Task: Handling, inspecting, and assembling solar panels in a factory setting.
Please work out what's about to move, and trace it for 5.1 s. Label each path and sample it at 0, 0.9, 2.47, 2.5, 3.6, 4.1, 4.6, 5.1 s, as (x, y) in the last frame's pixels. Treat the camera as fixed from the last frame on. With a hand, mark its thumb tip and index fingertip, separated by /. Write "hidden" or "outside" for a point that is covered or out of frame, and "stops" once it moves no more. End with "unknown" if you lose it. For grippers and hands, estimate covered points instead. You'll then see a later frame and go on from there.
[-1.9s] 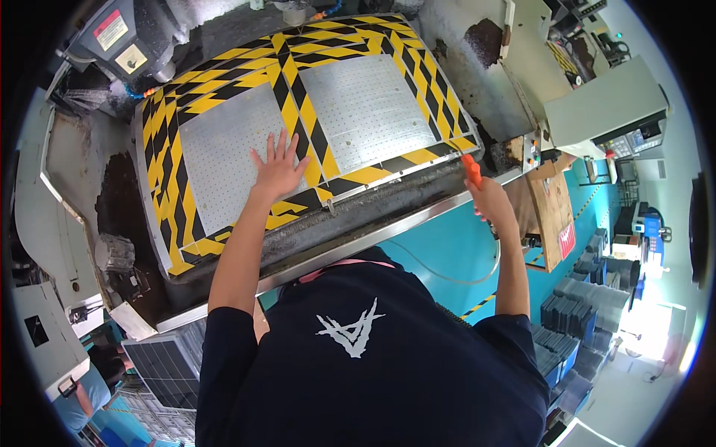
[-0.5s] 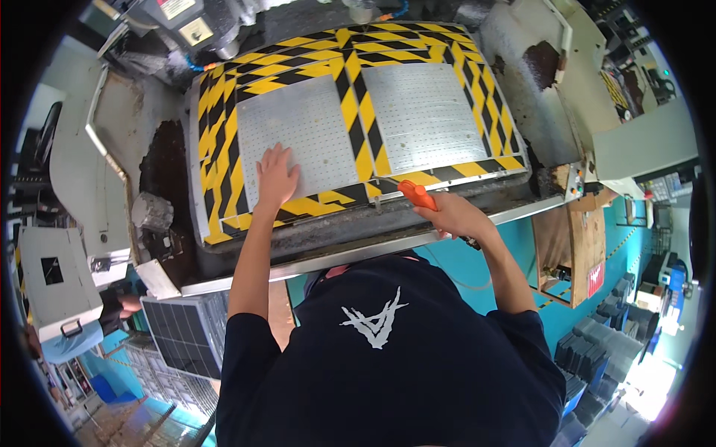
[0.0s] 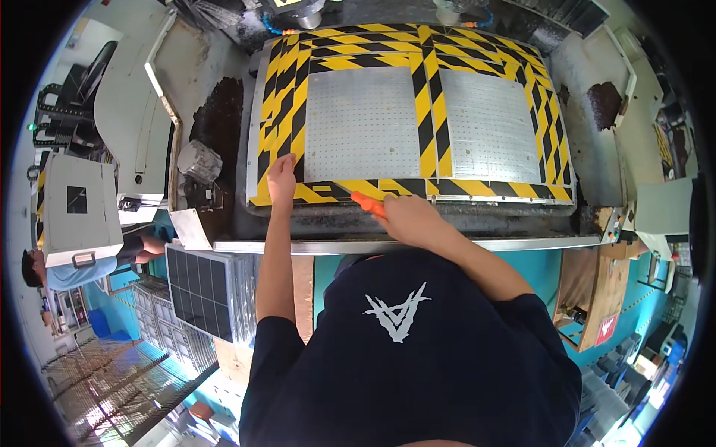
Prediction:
orange air blow gun: (370, 205) (360, 101) (509, 120) (521, 124) (239, 308) (198, 298) (221, 276) (529, 232)
black solar panel: (200, 291) (200, 291) (200, 291) (200, 291) (200, 291) (219, 282) (221, 280) (224, 286)
left hand: (288, 158)/(292, 155) (338, 150)/(319, 134) (341, 139)/(325, 121) (339, 135)/(322, 119) (217, 306)/(212, 306) (189, 303)/(182, 309) (187, 303)/(182, 315) (184, 306)/(189, 317)
right hand: (377, 219)/(393, 214) (369, 117)/(385, 117) (501, 130)/(506, 146) (509, 132)/(514, 149) (270, 293)/(285, 279) (240, 293)/(254, 279) (289, 259)/(293, 240) (536, 213)/(548, 205)

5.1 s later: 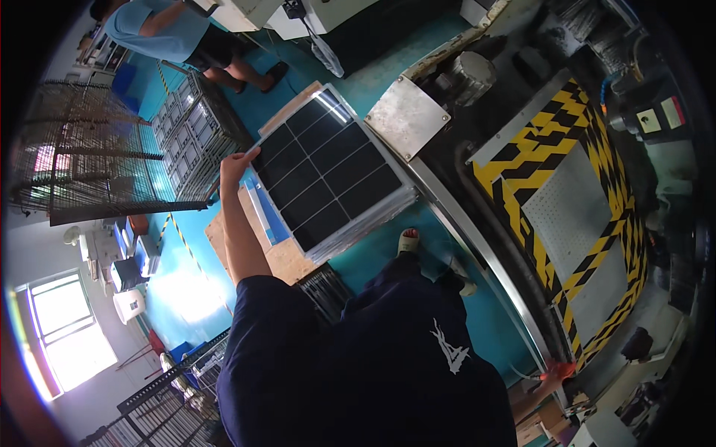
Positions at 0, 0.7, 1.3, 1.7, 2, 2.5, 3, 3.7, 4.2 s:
black solar panel: (322, 173) (317, 178) (357, 233) (427, 241) (460, 246) (490, 243) (555, 255) (580, 270) (577, 269)
black solar panel: hidden hidden hidden hidden hidden hidden (416, 226) (442, 226) (439, 234)
left hand: (259, 150)/(248, 163) (226, 159)/(236, 156) (250, 218)/(269, 213) (339, 229)/(354, 216) (355, 202)/(390, 191) (377, 191)/(412, 186) (383, 184)/(404, 170) (400, 182)/(421, 171) (393, 192)/(418, 180)
right hand: (562, 359)/(569, 361) (454, 286)/(454, 286) (423, 215)/(426, 192) (498, 239)/(500, 234) (518, 250)/(521, 236) (548, 268)/(562, 240) (594, 282)/(603, 260) (603, 295)/(610, 276) (602, 290)/(607, 271)

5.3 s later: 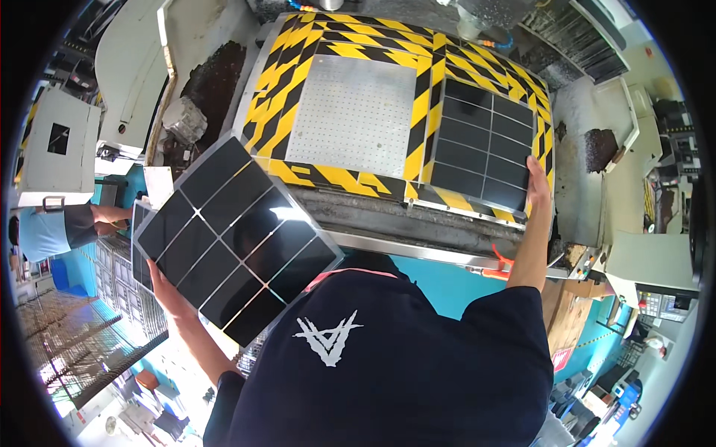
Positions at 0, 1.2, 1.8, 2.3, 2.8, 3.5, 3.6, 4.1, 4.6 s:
black solar panel: (238, 244) (277, 241) (274, 221) (274, 193) (306, 168) (355, 117) (361, 112) (355, 112) (357, 124)
left hand: (150, 260)/(164, 245) (186, 238)/(195, 226) (194, 202)/(216, 191) (202, 164)/(228, 157) (229, 127)/(256, 122) (298, 102)/(303, 109) (301, 112)/(302, 104) (291, 134)/(301, 107) (284, 154)/(306, 117)
right hand: (529, 155)/(526, 153) (608, 237)/(611, 192) (329, 368)/(284, 321) (242, 252)/(237, 217) (267, 186)/(268, 102) (419, 119)/(423, 117) (422, 112)/(423, 114) (403, 143)/(424, 120) (405, 153)/(425, 131)

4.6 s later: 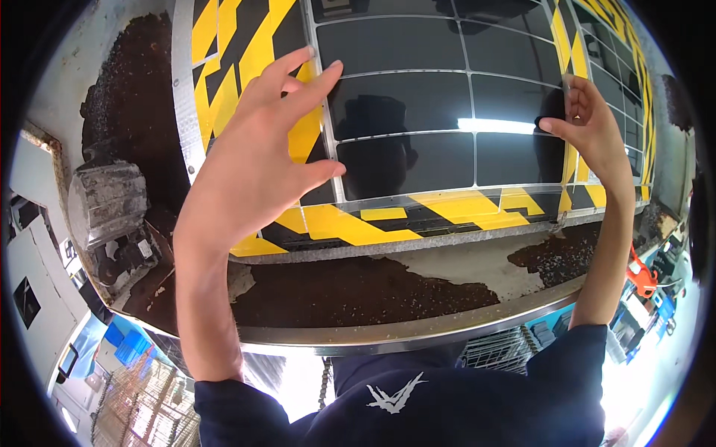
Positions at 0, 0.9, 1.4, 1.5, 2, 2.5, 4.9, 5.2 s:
black solar panel: (461, 73) (459, 55) (465, 68) (464, 68) (460, 83) (459, 99) (458, 123) (459, 122)
left hand: (321, 176)/(343, 78) (321, 182)/(340, 71) (324, 171)/(346, 86) (318, 171)/(345, 88) (332, 163)/(332, 81) (333, 179)/(334, 83) (316, 195)/(317, 113) (317, 197)/(321, 114)
right hand: (540, 122)/(555, 78) (586, 84)/(566, 82) (544, 117)/(559, 77) (544, 117)/(559, 77) (550, 115)/(563, 77) (552, 110)/(572, 80) (568, 107)/(584, 77) (560, 110)/(578, 78)

